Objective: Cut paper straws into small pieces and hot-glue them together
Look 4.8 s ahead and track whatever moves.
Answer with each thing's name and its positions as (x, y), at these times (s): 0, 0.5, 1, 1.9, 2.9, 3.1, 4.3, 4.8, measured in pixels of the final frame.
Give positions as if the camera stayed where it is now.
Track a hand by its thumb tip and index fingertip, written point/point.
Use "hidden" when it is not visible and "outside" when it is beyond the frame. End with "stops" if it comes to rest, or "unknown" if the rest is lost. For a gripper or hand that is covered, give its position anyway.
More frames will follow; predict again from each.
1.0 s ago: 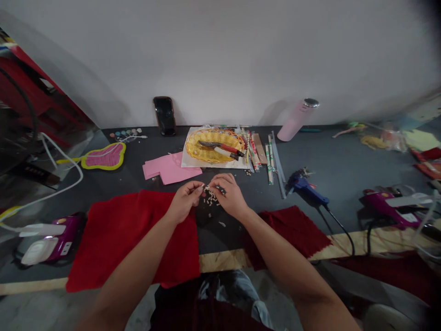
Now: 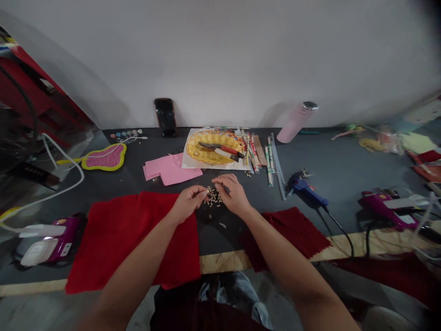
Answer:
pruning shears with red and white handles: (220, 150) (220, 150) (215, 149) (225, 171) (212, 183) (212, 183) (211, 185) (218, 178)
short thin pale stick: (207, 191) (198, 187) (196, 183) (199, 173) (191, 185) (191, 186) (190, 191) (193, 193)
left hand: (207, 192)/(208, 195) (197, 186)/(199, 189) (195, 183)/(196, 184) (200, 173)/(200, 176) (194, 189)/(193, 187) (195, 193)/(195, 190) (193, 197)/(194, 196) (193, 194)/(194, 194)
right hand: (218, 185)/(213, 182) (225, 157)/(224, 149) (223, 156)/(222, 153) (236, 188)/(224, 176) (231, 195)/(217, 187) (231, 195)/(217, 187) (229, 194)/(218, 190) (227, 185)/(223, 183)

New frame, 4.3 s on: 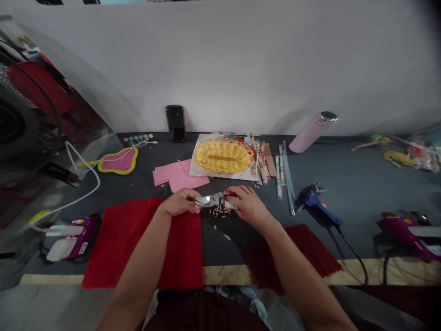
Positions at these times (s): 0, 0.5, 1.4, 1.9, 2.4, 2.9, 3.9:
pruning shears with red and white handles: (218, 199) (225, 192) (235, 185) (245, 183) stops
short thin pale stick: (197, 202) (200, 204) (211, 201) (218, 200) (221, 200) stops
left hand: (200, 209)/(201, 207) (200, 206)/(201, 205) (211, 203)/(210, 203) (221, 201)/(219, 203) (223, 203)/(223, 205) (223, 202)/(223, 203) (223, 203)/(221, 202)
right hand: (236, 206)/(225, 200) (235, 197)/(231, 194) (240, 196)/(239, 188) (234, 195)/(230, 192) (226, 200)/(223, 201) (226, 201)/(222, 200) (228, 201)/(222, 198)

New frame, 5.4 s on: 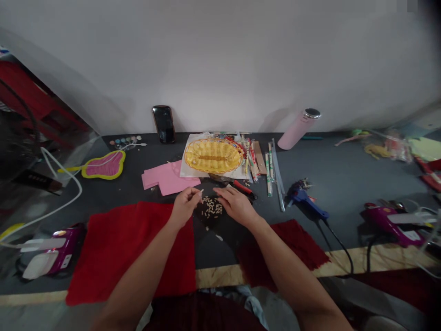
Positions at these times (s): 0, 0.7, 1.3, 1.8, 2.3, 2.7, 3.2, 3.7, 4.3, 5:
pruning shears with red and white handles: (232, 184) (231, 187) (219, 186) (227, 180) (235, 174) (224, 185) (214, 190) (215, 191) stops
short thin pale stick: (201, 192) (197, 188) (192, 187) (193, 186) (193, 187) (194, 187) (192, 186) (193, 187) stops
left hand: (202, 193)/(201, 197) (197, 189)/(196, 193) (193, 187)/(193, 188) (193, 187)/(193, 189) (193, 187)/(194, 190) (194, 187)/(194, 189) (193, 188)/(193, 190) (197, 191)/(196, 194) (198, 192)/(197, 197) (199, 192)/(199, 196)
right hand: (222, 198)/(215, 191) (235, 193)/(236, 193) (234, 204)/(220, 191) (233, 193)/(227, 185) (231, 197)/(231, 189) (231, 203)/(222, 189) (231, 207)/(216, 192) (231, 207)/(215, 193) (224, 206)/(220, 184) (227, 203)/(222, 183)

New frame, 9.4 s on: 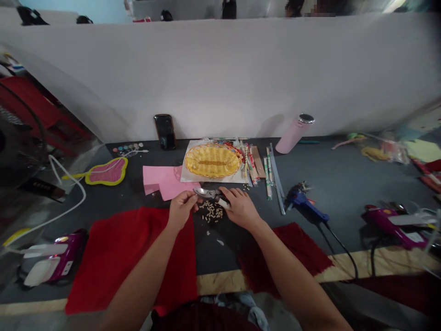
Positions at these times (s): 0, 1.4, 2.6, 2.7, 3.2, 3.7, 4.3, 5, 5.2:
left hand: (198, 196)/(199, 198) (198, 197)/(200, 201) (196, 202)/(197, 207) (196, 200)/(197, 205) (199, 197)/(198, 199) (197, 198)/(197, 202) (197, 197)/(199, 200) stops
right hand: (227, 207)/(221, 189) (229, 207)/(221, 188) (228, 209)/(217, 194) (227, 209)/(218, 194) (226, 206)/(220, 189) (229, 207)/(220, 191) (230, 208)/(221, 194) (226, 211)/(218, 200) (229, 203)/(224, 189)

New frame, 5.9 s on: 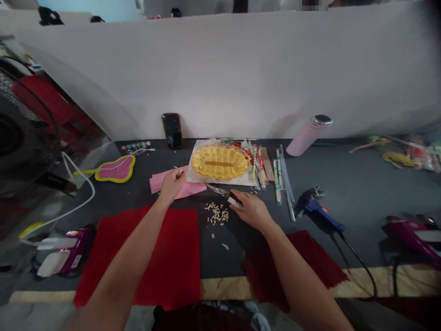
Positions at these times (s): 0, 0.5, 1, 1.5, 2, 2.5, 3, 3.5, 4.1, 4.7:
pruning shears with red and white handles: (227, 194) (226, 186) (233, 181) (239, 194) (244, 199) (238, 202) stops
short thin pale stick: (183, 172) (184, 162) (184, 154) (183, 171) (181, 199) (190, 198) (195, 195) (201, 197) (210, 206) (212, 207)
left hand: (186, 173)/(186, 177) (178, 151)/(172, 153) (185, 157)/(183, 157) (214, 209)/(215, 209) (193, 199)/(194, 193) (198, 202)/(201, 192) (201, 200)/(203, 188) (203, 201)/(207, 193) (211, 209)/(210, 207) (214, 213)/(213, 215)
right hand: (232, 206)/(231, 192) (232, 206)/(230, 192) (236, 198)/(236, 185) (237, 200)/(237, 186) (239, 202)/(243, 185) (237, 203)/(235, 201) (219, 213)/(214, 211) (218, 209)/(216, 209) (220, 206)/(216, 207) (217, 212)/(212, 212)

